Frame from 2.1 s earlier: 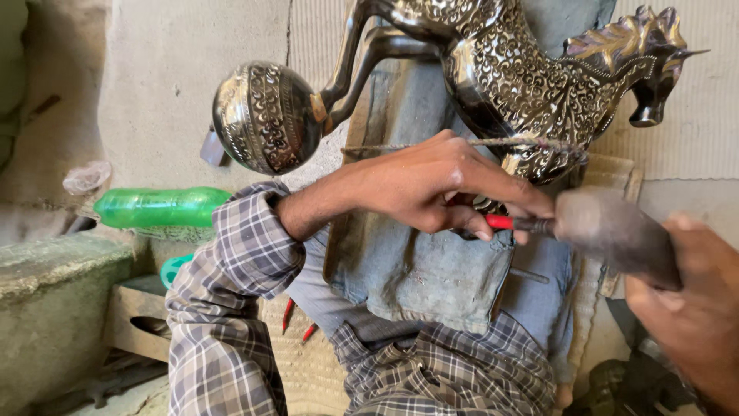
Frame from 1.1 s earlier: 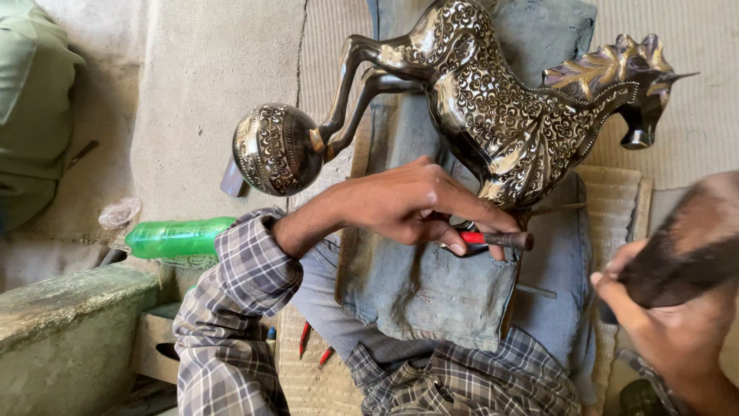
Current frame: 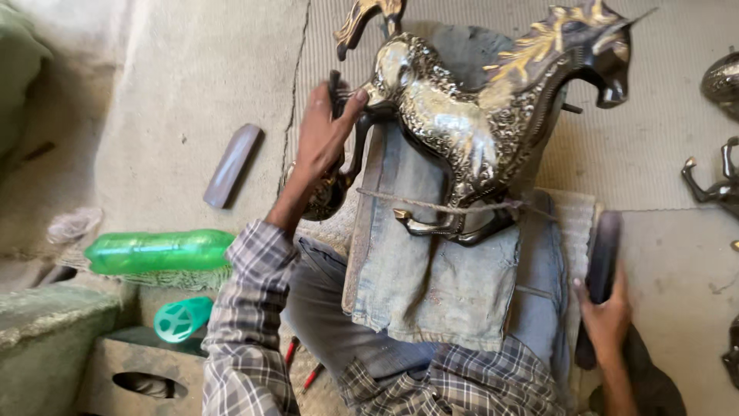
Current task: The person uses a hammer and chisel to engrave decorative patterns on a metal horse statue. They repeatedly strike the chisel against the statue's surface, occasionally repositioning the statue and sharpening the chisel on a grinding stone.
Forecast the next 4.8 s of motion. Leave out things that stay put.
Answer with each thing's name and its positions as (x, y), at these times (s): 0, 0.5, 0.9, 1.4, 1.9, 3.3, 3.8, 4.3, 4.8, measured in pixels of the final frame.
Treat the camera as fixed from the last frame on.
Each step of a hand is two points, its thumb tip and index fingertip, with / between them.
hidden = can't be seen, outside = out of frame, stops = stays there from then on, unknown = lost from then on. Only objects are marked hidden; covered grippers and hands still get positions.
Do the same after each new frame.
engraved metal horse statue: (453, 121) (431, 105) (425, 101) (429, 135) (457, 173) (461, 187) (439, 192) (436, 162) (446, 156)
chisel with red grip: (336, 92) (315, 82) (317, 75) (311, 137) (340, 166) (333, 189) (317, 228) (324, 227) (424, 205)
dark wooden mallet bar: (600, 277) (612, 278) (625, 279) (652, 281) stops
thin rope: (450, 208) (454, 192) (539, 241) (460, 223) (505, 280) (506, 297) (482, 268) (492, 233) (511, 279)
left hand: (356, 89)/(340, 81) (357, 67)/(336, 99) (355, 68)/(335, 102) (327, 136)/(316, 152) (361, 173)/(354, 191) (353, 186)/(356, 202) (342, 216)/(345, 234) (346, 213)/(346, 219) (410, 218)/(435, 196)
right hand: (570, 268)/(619, 247) (547, 184)/(557, 173) (595, 199)/(606, 194) (498, 243)/(477, 224) (542, 274)/(538, 267) outside/(588, 406) (554, 270)/(552, 258) (584, 171)/(569, 159) (560, 279)/(560, 272)

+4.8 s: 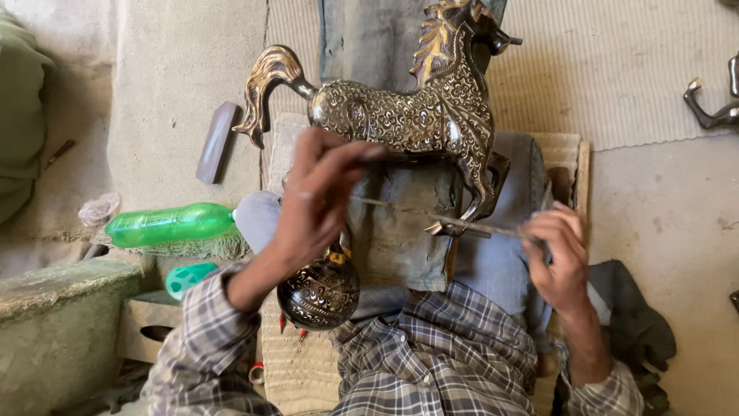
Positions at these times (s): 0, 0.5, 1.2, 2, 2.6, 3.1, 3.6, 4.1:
chisel with red grip: (360, 156) (442, 100) (449, 127) (457, 136) (451, 130) (455, 135) (454, 131) hidden
dark wooden mallet bar: (559, 191) (556, 215) (658, 172) (608, 139) (560, 138) (575, 133) (577, 127) (555, 135)
left hand: (351, 170)/(369, 146) (460, 140)/(455, 94) (453, 144)/(449, 109) (455, 147)/(458, 122) (459, 144)/(460, 120) (460, 149)/(460, 120) (460, 141)/(456, 119) (453, 145)/(454, 121)
right hand: (528, 221)/(531, 214) (542, 242)/(568, 207) (610, 244)/(628, 225) (641, 191)/(618, 162) (657, 180)/(627, 139) (655, 180)/(614, 150) (663, 163)/(631, 123) (653, 158)/(611, 128)

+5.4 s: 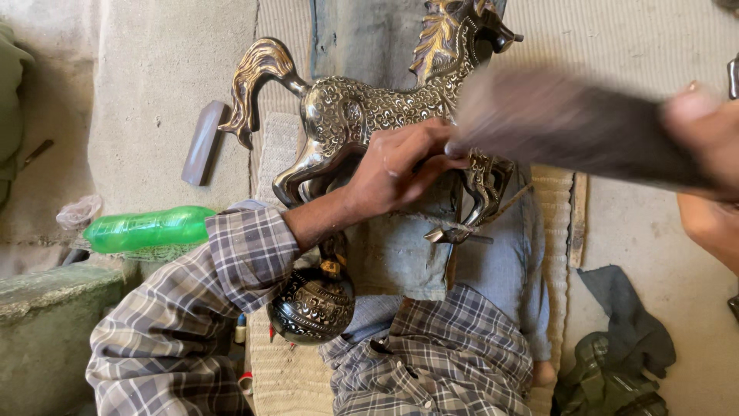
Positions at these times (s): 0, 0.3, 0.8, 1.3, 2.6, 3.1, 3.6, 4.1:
chisel with red grip: (453, 150) (442, 146) hidden hidden (458, 183) (461, 173) (464, 162) hidden
dark wooden mallet bar: (583, 129) (583, 145) (567, 181) (570, 203) (594, 175) (590, 170) (595, 149) (574, 163)
left hand: (452, 163)/(451, 143) (451, 163)/(446, 135) (438, 181)/(437, 165) (440, 176)/(450, 166) (442, 178)/(437, 170) (449, 173)/(454, 156) (448, 176)/(457, 153) (461, 169)/(454, 161)
right hand: (674, 169)/(614, 132) (677, 174)/(640, 124) (670, 199)/(595, 161) (670, 219)/(591, 171) (666, 205)/(614, 158) (666, 198)/(619, 140) (675, 196)/(621, 155) (681, 190)/(627, 128)

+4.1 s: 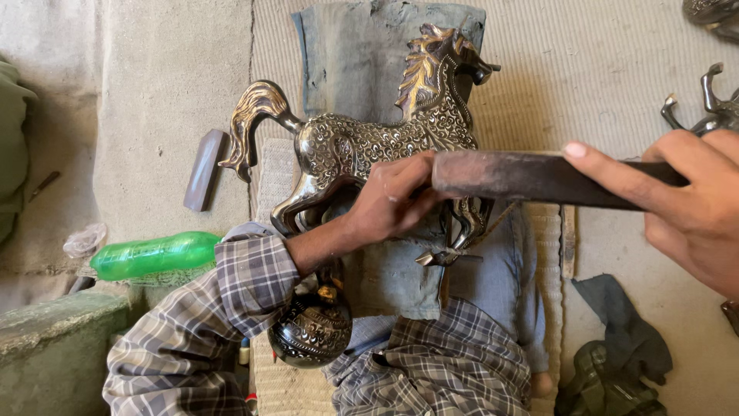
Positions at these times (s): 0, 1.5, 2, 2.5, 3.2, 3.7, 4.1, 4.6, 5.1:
chisel with red grip: hidden (451, 177) (454, 189) (441, 180) (423, 169) (443, 191) hidden hidden hidden
dark wooden mallet bar: (554, 180) (570, 157) (588, 149) (551, 187) (546, 153) (531, 156) (515, 173) (519, 178) (526, 180)
left hand: (449, 190)/(442, 182) (451, 197)/(450, 168) (452, 203)/(452, 183) (442, 203)/(447, 188) (432, 190)/(415, 158) (450, 193)/(442, 172) (448, 201)/(448, 192) (454, 209)/(449, 194) (455, 212)/(452, 202)
right hand: (655, 203)/(598, 149) (645, 174)/(604, 137) (658, 174)/(612, 145) (662, 195)/(588, 162) (637, 167)/(573, 127) (640, 157)/(558, 130) (629, 170)/(544, 153) (633, 171)/(546, 149) (631, 190)/(550, 162)

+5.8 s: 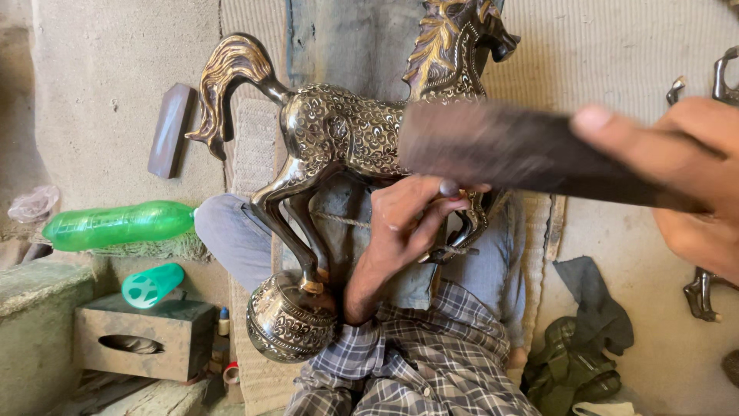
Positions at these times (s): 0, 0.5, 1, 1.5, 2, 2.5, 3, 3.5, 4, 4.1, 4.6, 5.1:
chisel with red grip: (448, 190) (449, 191) (451, 192) (450, 185) (454, 199) (447, 208) (440, 216) hidden hidden hidden hidden hidden
dark wooden mallet bar: (548, 153) (553, 170) (557, 166) (562, 149) (575, 152) (574, 214) (588, 164) (560, 222) (562, 231) (567, 237) (558, 238) (585, 252)
left hand: (457, 200)/(454, 189) (457, 203)/(456, 193) (464, 202)/(464, 187) (460, 202)/(455, 180) (459, 210)/(466, 192) (441, 224)/(445, 203) (444, 210)/(445, 199) (452, 235)/(446, 210) (460, 244)/(443, 211) (461, 236)/(446, 207) (447, 232)/(453, 211) (453, 238)/(458, 215)
right hand: (661, 165)/(596, 137) (644, 183)/(615, 177) (667, 195)/(616, 152) (654, 207)/(616, 166) (643, 209)/(614, 167) (637, 221)/(622, 178) (636, 222)/(642, 182) (613, 235)/(636, 213) (622, 230)/(629, 204) (627, 230)/(627, 200) (655, 245)/(588, 225) (693, 266)/(637, 234)

